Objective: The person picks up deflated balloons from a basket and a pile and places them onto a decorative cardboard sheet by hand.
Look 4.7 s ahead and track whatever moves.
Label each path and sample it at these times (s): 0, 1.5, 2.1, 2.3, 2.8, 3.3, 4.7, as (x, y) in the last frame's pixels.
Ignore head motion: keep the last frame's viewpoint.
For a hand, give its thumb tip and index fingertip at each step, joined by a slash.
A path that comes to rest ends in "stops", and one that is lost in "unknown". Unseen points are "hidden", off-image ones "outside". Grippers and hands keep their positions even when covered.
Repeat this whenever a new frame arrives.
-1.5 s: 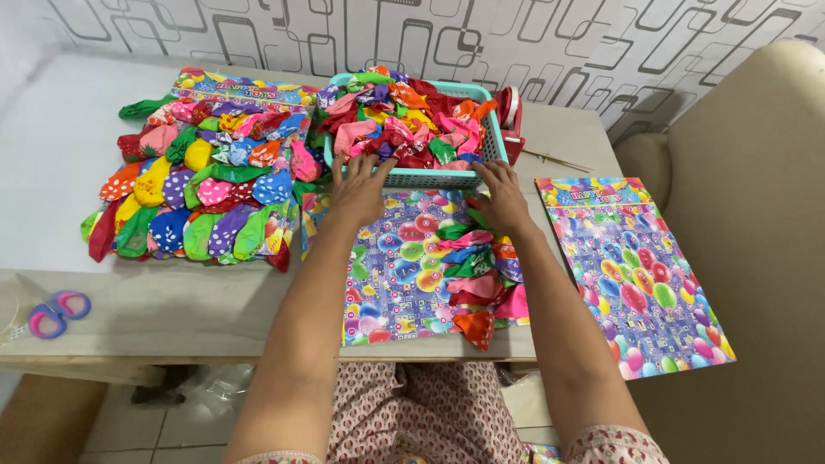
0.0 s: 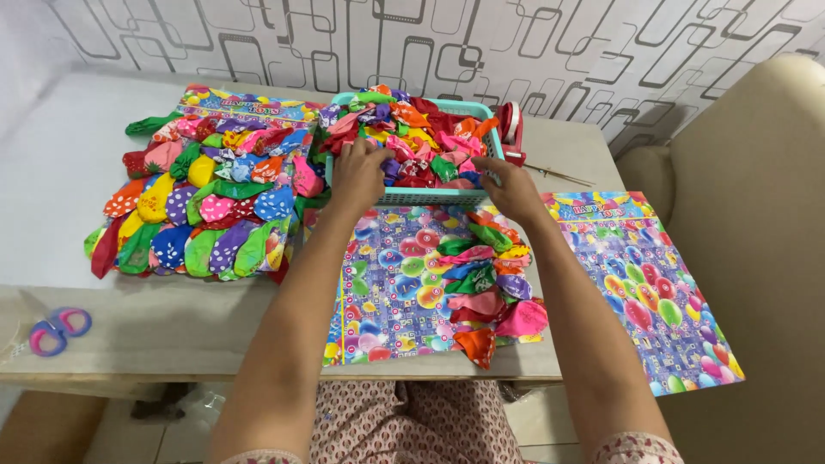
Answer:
decorative cardboard sheet partly filled with balloons: (415, 284) (415, 284) (415, 284) (415, 284) (415, 284) (415, 284) (412, 300)
dark red balloon with white print: hidden hidden (412, 173) (415, 171) (461, 167) (472, 194) (451, 244)
left hand: (383, 176)/(390, 158) (405, 176)/(413, 170) (393, 175)/(401, 167) (392, 177)/(400, 165) (446, 190)/(431, 169) (442, 212)/(442, 199) (421, 241)/(419, 214)
right hand: (481, 180)/(469, 160) (482, 162)/(483, 163) (421, 175)/(427, 145) (420, 172)/(421, 168) (463, 153)/(469, 157) (495, 183)/(506, 170) (447, 254)/(445, 244)

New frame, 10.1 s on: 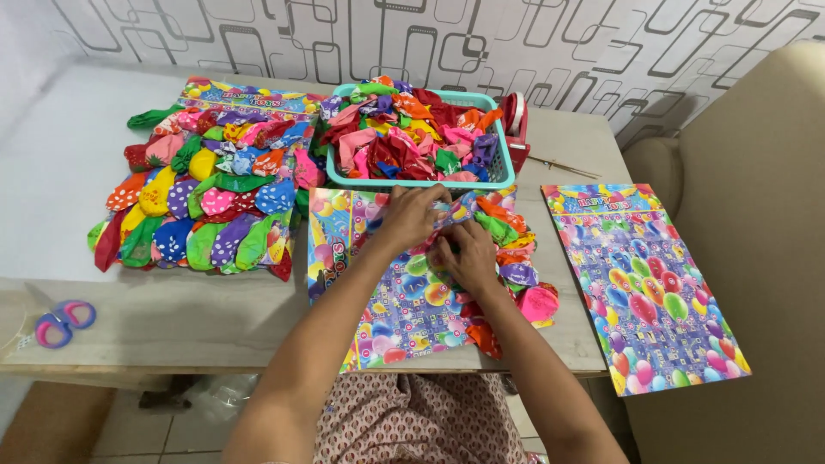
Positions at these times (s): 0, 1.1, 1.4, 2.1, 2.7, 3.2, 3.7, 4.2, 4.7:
dark red balloon with white print: (445, 236) hidden hidden (477, 237) stops
light pink balloon: hidden (460, 178) (460, 178) (460, 178) (460, 178) (460, 178) (460, 178) (460, 178) (451, 154)
left hand: (442, 215)/(446, 205) (420, 245)/(418, 224) (418, 244)/(419, 224) (414, 242)/(417, 224) (394, 215)/(405, 208) (391, 189)/(387, 182) (392, 199)/(390, 176) (404, 194)/(386, 156) (402, 167)/(405, 165)
right hand: (441, 238)/(443, 234) (458, 240)/(463, 222) (458, 241)/(463, 223) (477, 230)/(478, 216) (534, 197)/(520, 185) (465, 180)/(459, 177) (488, 160)/(471, 162) (490, 138)/(477, 156) (442, 164)/(431, 167)

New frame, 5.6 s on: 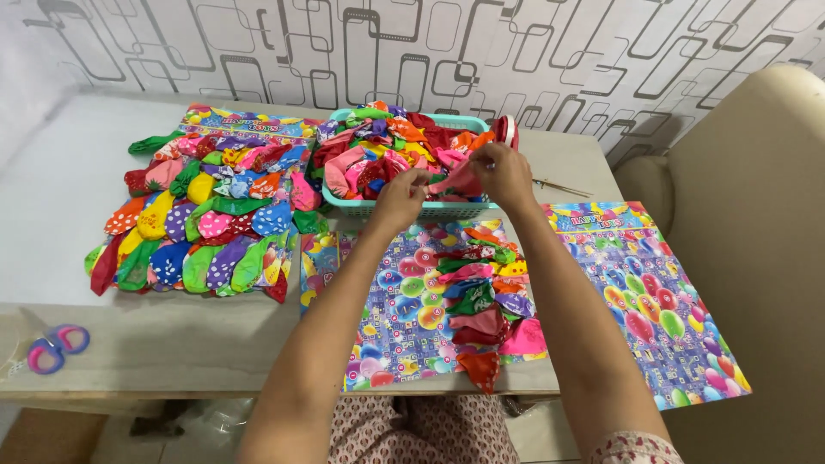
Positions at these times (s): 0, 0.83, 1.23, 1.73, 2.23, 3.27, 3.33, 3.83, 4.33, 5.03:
light pink balloon: (460, 179) (469, 236) (446, 237) (452, 251) (444, 240) (444, 237) (444, 237) (444, 239) (466, 255) (456, 252)
left hand: (423, 189)/(434, 176) (441, 244)/(441, 234) (442, 239)/(435, 227) (426, 252)/(421, 227) (437, 235)/(436, 225) (437, 235)/(438, 225) (437, 236)/(438, 225) (437, 238)/(440, 228) (427, 232)/(431, 224) (407, 260)/(416, 237)
right hand: (473, 164)/(471, 159) (490, 235)/(487, 229) (449, 248)/(448, 232) (454, 249)/(449, 242) (443, 253)/(443, 249) (444, 251)/(444, 247) (444, 251)/(444, 245) (446, 248)/(452, 238) (481, 226)/(473, 221) (470, 244)/(463, 239)

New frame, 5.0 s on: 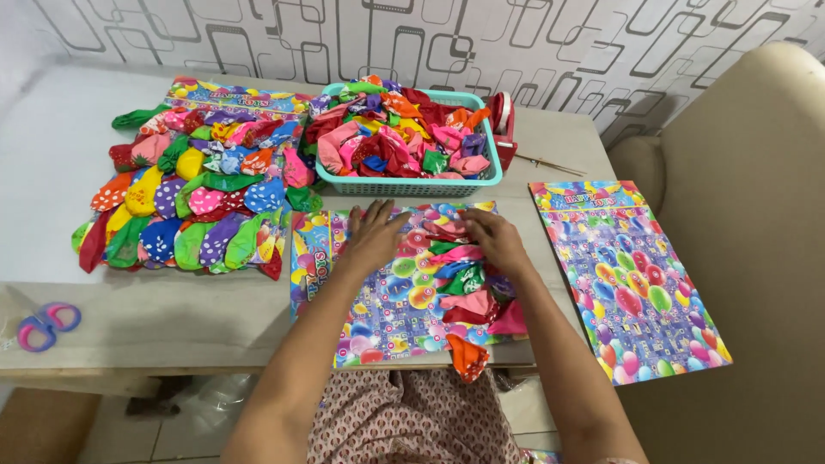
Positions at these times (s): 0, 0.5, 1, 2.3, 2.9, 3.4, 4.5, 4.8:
purple balloon: (473, 144) (473, 144) (470, 144) (450, 212) (453, 217) (444, 215) stops
left hand: (401, 238)/(410, 215) (403, 198)/(410, 176) (396, 213)/(409, 174) (444, 218)/(435, 206) (420, 229)/(409, 198) (420, 212)/(423, 204) (430, 211)/(434, 203) (431, 209)/(437, 203)
right hand: (464, 222)/(457, 216) (490, 165)/(487, 157) (466, 160)/(468, 154) (446, 227)/(451, 211) (443, 218)/(447, 212) (431, 213)/(432, 207) (433, 216)/(438, 208) (436, 214)/(444, 204)

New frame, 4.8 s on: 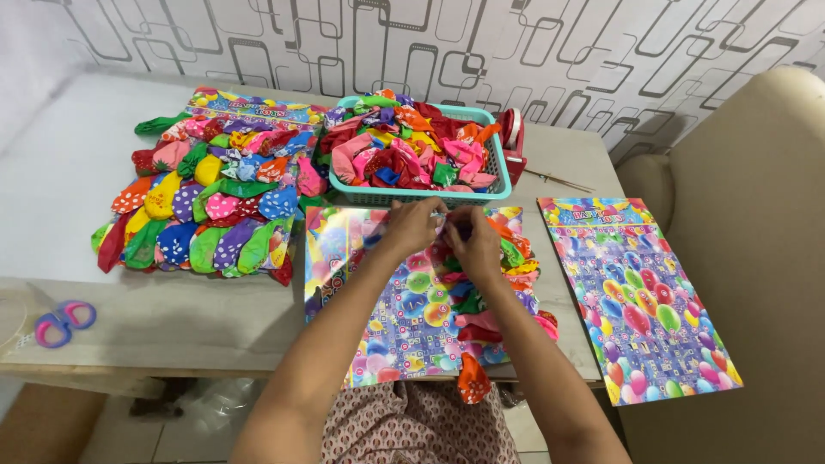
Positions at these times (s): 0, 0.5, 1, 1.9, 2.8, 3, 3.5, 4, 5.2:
decorative cardboard sheet partly filled with balloons: (415, 293) (415, 292) (416, 297) (420, 287) (422, 278) (423, 278) (424, 276) (417, 280) (417, 280)
purple balloon: (451, 224) (465, 224) stops
orange polka-dot balloon: (473, 378) (473, 378) (473, 378) (473, 378) (461, 331) (471, 324) stops
left hand: (439, 221)/(445, 216) (435, 221)/(442, 210) (416, 300)/(416, 269) (400, 354)/(393, 303) (378, 346)/(373, 308) (377, 346)/(372, 309) (376, 270)/(376, 237) (370, 229)/(371, 187) (415, 250)/(413, 235)
right hand: (444, 226)/(452, 216) (480, 218)/(482, 210) (472, 297)/(471, 283) (467, 348)/(473, 332) (465, 314)/(457, 296) (484, 301)/(484, 285) (463, 241)/(454, 229) (430, 184)/(424, 176) (434, 234)/(431, 237)

